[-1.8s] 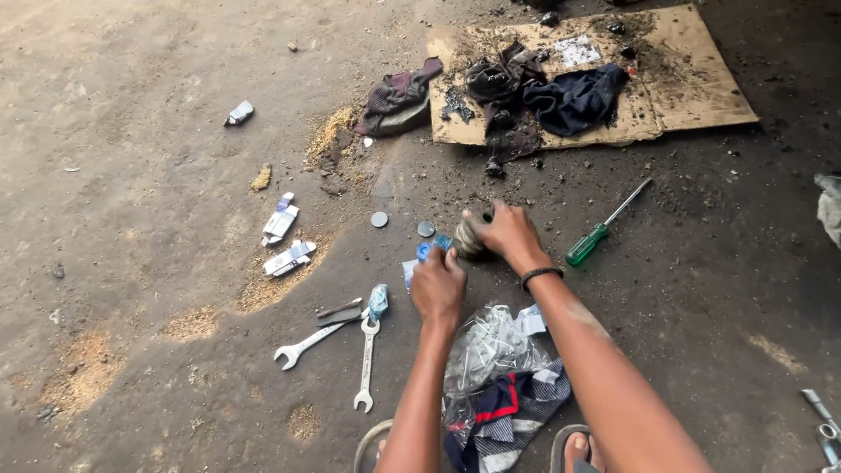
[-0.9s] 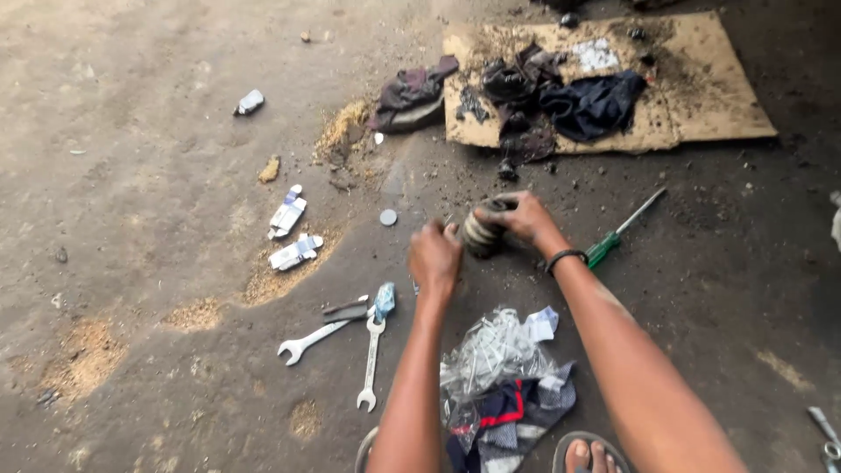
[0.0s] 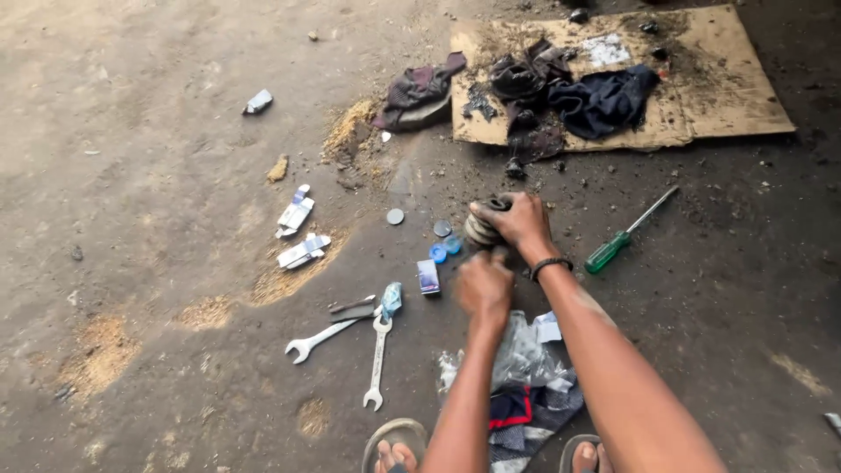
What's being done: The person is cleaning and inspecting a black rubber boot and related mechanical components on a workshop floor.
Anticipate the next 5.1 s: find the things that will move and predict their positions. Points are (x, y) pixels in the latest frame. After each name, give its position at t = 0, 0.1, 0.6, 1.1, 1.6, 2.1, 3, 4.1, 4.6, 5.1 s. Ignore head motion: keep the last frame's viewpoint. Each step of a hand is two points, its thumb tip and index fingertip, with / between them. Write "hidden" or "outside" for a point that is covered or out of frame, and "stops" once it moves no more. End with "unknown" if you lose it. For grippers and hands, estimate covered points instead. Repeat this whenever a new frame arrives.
black ribbed rubber boot: (484, 225) (481, 229) (476, 225) (467, 231) (468, 231) (466, 224) (495, 215) (514, 197) (543, 196) (547, 215)
left hand: (488, 260)/(481, 265) (465, 251)/(461, 257) (484, 260)/(481, 264) (457, 240)/(451, 251) (453, 242)/(444, 250) (453, 245)/(447, 254) (466, 240)/(462, 246) (485, 210)/(485, 201) (520, 213)/(519, 201) (517, 234)/(523, 223)
right hand: (470, 210)/(494, 211) (467, 211)/(492, 207) (459, 210)/(487, 198) (453, 201)/(484, 206) (459, 196)/(487, 204) (455, 193)/(490, 200) (480, 188)/(487, 189) (522, 175)/(507, 176) (552, 178)/(550, 175) (555, 184)/(555, 190)

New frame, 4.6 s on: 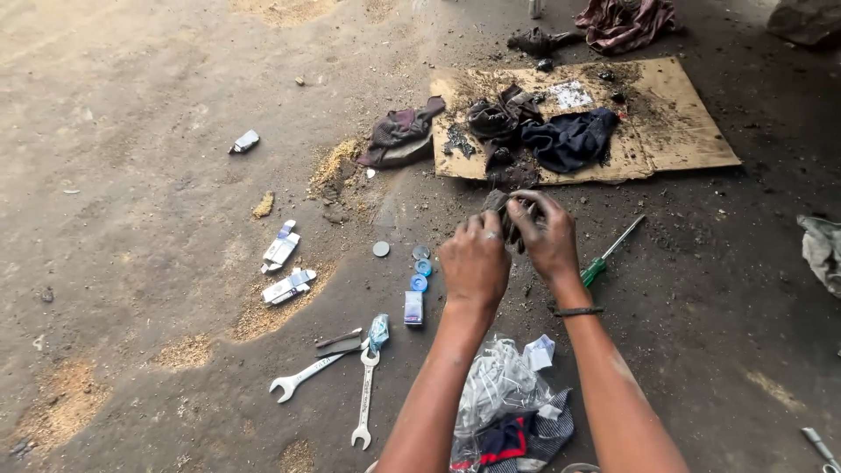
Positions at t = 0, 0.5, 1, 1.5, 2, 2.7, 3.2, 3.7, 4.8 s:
black ribbed rubber boot: (509, 217) (514, 235) (524, 237) (540, 222) (542, 226) (564, 217) (561, 222) (560, 229) (547, 230)
left hand: (488, 234)/(487, 222) (488, 254)/(492, 242) (492, 241)/(494, 232) (508, 258)/(517, 248) (522, 234)/(522, 219) (484, 251)/(482, 252) (526, 222)/(518, 230) (526, 212)/(516, 214) (516, 224)/(507, 237)
right hand: (516, 200)/(514, 198) (519, 206)/(520, 212) (525, 210)/(517, 217) (549, 193)/(544, 206) (555, 198)/(539, 204) (597, 192)/(567, 195) (592, 200)/(548, 200) (588, 208)/(532, 212) (577, 208)/(541, 203)

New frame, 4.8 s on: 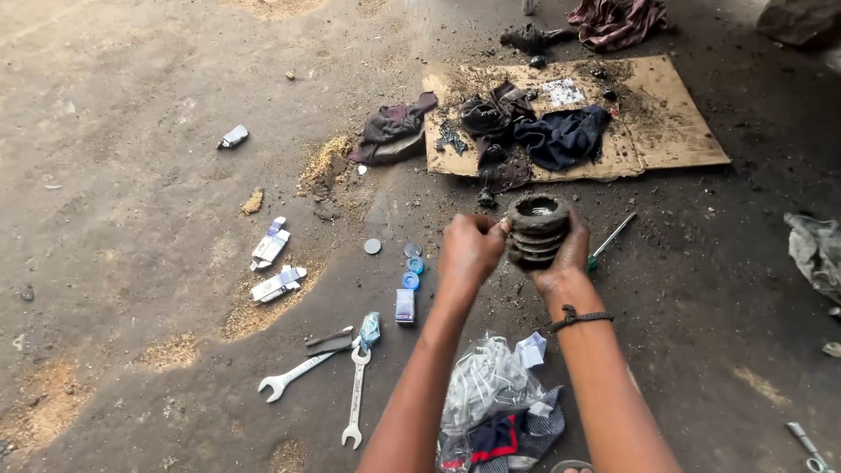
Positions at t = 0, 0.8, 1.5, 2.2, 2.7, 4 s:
black ribbed rubber boot: (536, 230) (500, 216) (498, 220) (508, 231) (508, 220) (505, 257)
small metal scraper blade: (506, 226) (462, 231) (487, 251) (474, 236) (498, 250) hidden
left hand: (506, 223)/(497, 236) (463, 228)/(464, 248) (480, 244)/(482, 246) (467, 232)/(463, 234) (488, 245)/(488, 254) (476, 266)/(479, 262)
right hand: (566, 209)/(531, 203) (518, 222)/(508, 187) (480, 253)/(503, 211) (491, 268)/(489, 231) (489, 255)/(501, 220) (497, 263)/(510, 275)

